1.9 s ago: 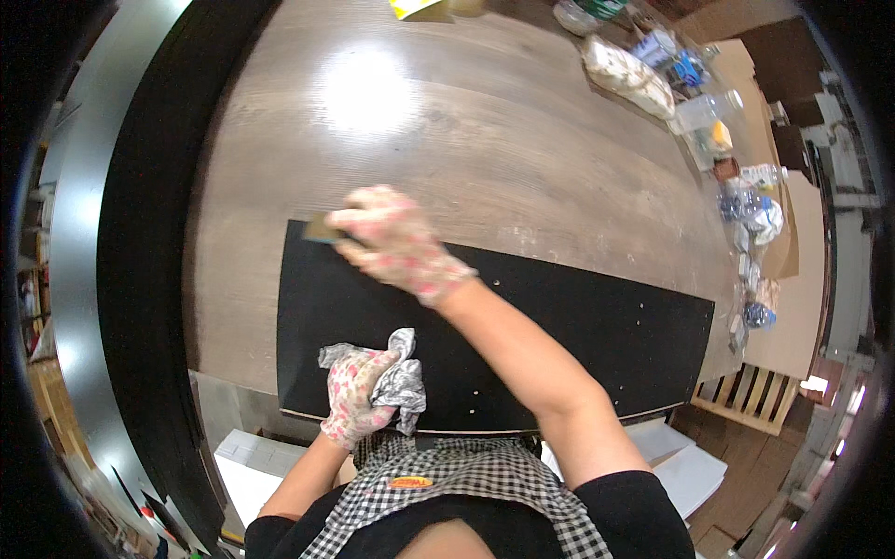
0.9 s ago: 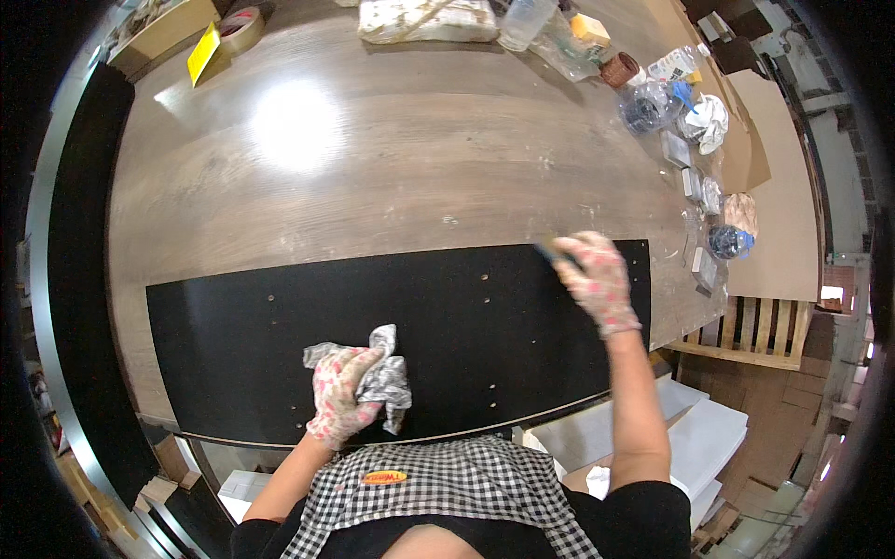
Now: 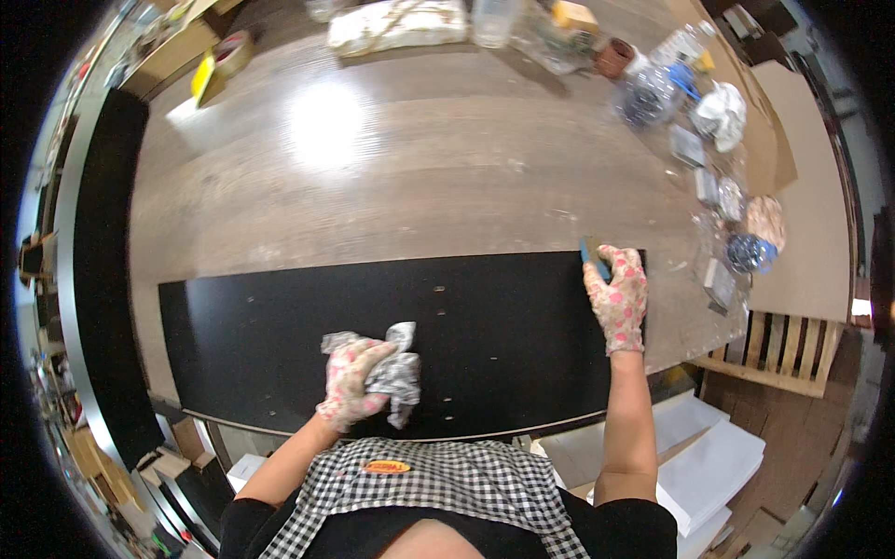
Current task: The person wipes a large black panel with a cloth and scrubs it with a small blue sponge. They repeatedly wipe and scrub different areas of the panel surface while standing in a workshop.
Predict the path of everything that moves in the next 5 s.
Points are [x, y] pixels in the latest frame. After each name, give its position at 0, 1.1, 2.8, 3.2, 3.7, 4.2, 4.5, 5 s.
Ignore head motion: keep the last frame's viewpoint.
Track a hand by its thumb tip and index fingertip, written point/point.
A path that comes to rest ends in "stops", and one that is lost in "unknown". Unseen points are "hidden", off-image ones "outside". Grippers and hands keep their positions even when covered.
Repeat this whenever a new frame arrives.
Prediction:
large black panel: [420, 347] [420, 347] [420, 347] [420, 347] [420, 347] [420, 347] [420, 347] [374, 280]
crumpled gray-white cloth: [392, 370] [205, 291] [162, 269] [353, 290] [638, 284] [277, 336] [213, 382] [394, 423]
small blue sanding sponge: [594, 257] [378, 212] hidden [668, 286] [666, 289] [567, 243] [406, 192] [433, 220]
left hand: [395, 391]/[391, 345] [198, 288]/[193, 262] [156, 263]/[152, 255] [347, 296]/[338, 248] [635, 279]/[646, 244] [260, 345]/[239, 325] [215, 400]/[197, 393] [379, 420]/[389, 395]
right hand: [588, 265]/[600, 252] [382, 237]/[391, 210] [679, 291]/[700, 294] [663, 293]/[687, 291] [668, 297]/[677, 290] [570, 253]/[592, 226] [413, 206]/[425, 162] [460, 245]/[480, 183]

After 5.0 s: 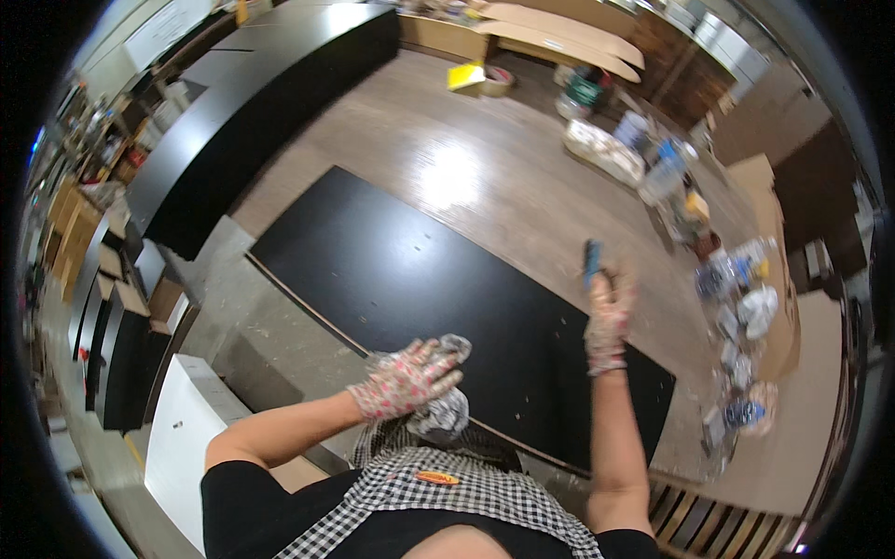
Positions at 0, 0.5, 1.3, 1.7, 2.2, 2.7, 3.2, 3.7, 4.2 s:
large black panel: [454, 307] [529, 276] [460, 354] stops
crumpled gray-white cloth: [442, 401] [531, 202] [445, 303] [398, 329] [399, 322] [448, 340] [476, 338] [458, 335] [456, 330]
small blue sanding sponge: [593, 261] [757, 408] [526, 245] [409, 196] [422, 201] [435, 210] [566, 281] [595, 306] [678, 354]
left hand: [429, 392]/[458, 374] [512, 172]/[530, 156] [436, 293]/[449, 269] [387, 331]/[406, 301] [387, 328]/[406, 298] [435, 343]/[454, 315] [474, 336]/[481, 317] [464, 334]/[469, 316] [461, 324]/[468, 309]
right hand: [602, 282]/[628, 256] [755, 436]/[773, 406] [528, 259]/[535, 241] [412, 205]/[412, 192] [434, 213]/[428, 196] [447, 228]/[448, 211] [569, 294]/[572, 279] [605, 322]/[611, 309] [676, 357]/[684, 355]

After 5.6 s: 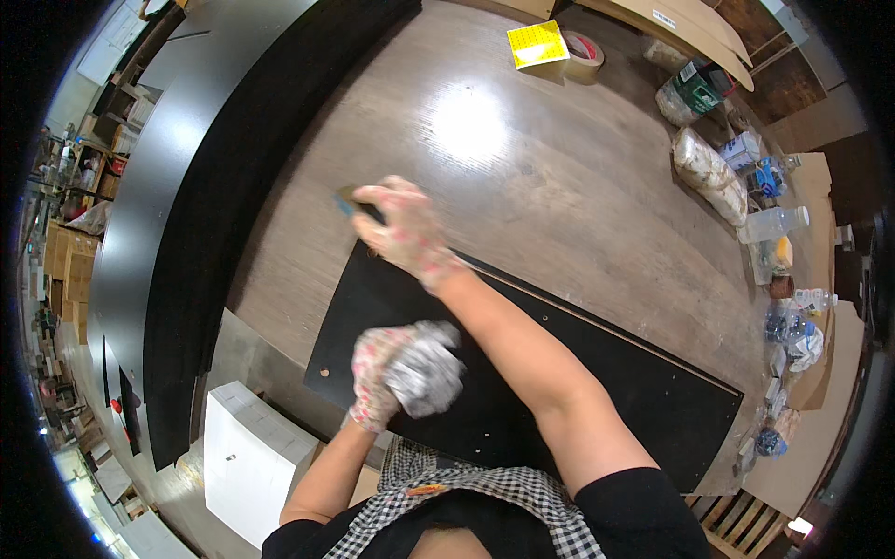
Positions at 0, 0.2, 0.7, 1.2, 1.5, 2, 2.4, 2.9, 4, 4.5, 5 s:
crumpled gray-white cloth: [424, 369] [404, 296] [500, 310] [721, 419] [689, 416] [655, 436] [653, 403] [651, 397] [596, 519] [543, 501] [412, 473]
small blue sanding sponge: [352, 205] [585, 259] [729, 427] [730, 431] [716, 457] [716, 434] [729, 384] [712, 437] [664, 490] [625, 484] [416, 424]
left hand: [416, 357]/[406, 326] [386, 287]/[381, 244] [488, 305]/[502, 254] [715, 412]/[736, 388] [682, 409]/[712, 384] [650, 424]/[682, 399] [644, 397]/[674, 368] [643, 387]/[676, 364] [592, 509]/[612, 507] [534, 490]/[565, 482] [400, 460]/[414, 443]
right hand: [367, 222]/[371, 196] [589, 284]/[599, 260] [727, 432]/[737, 433] [729, 440]/[732, 436] [713, 463]/[721, 459] [708, 443]/[723, 435] [721, 395]/[732, 388] [701, 451]/[716, 441] [647, 497]/[671, 490] [610, 490]/[639, 484] [412, 436]/[427, 416]

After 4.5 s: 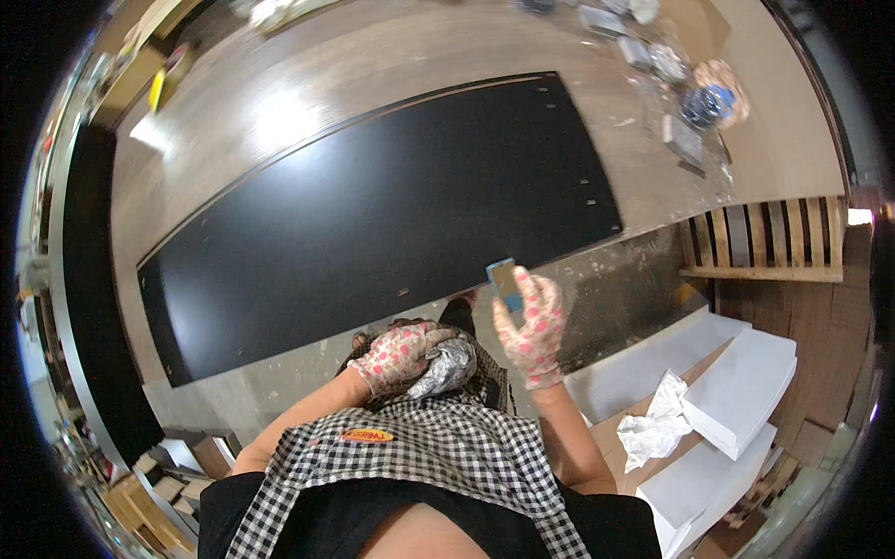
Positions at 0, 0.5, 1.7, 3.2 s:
crumpled gray-white cloth: [443, 368] [326, 419] [312, 401] [496, 338]
small blue sanding sponge: [505, 284] [242, 366] [385, 334] [689, 131]
left hand: [420, 362]/[452, 332] [310, 413]/[309, 390] [296, 401]/[303, 378] [490, 341]/[486, 291]
right hand: [500, 304]/[519, 270] [254, 378]/[234, 353] [373, 344]/[375, 319] [682, 132]/[692, 117]

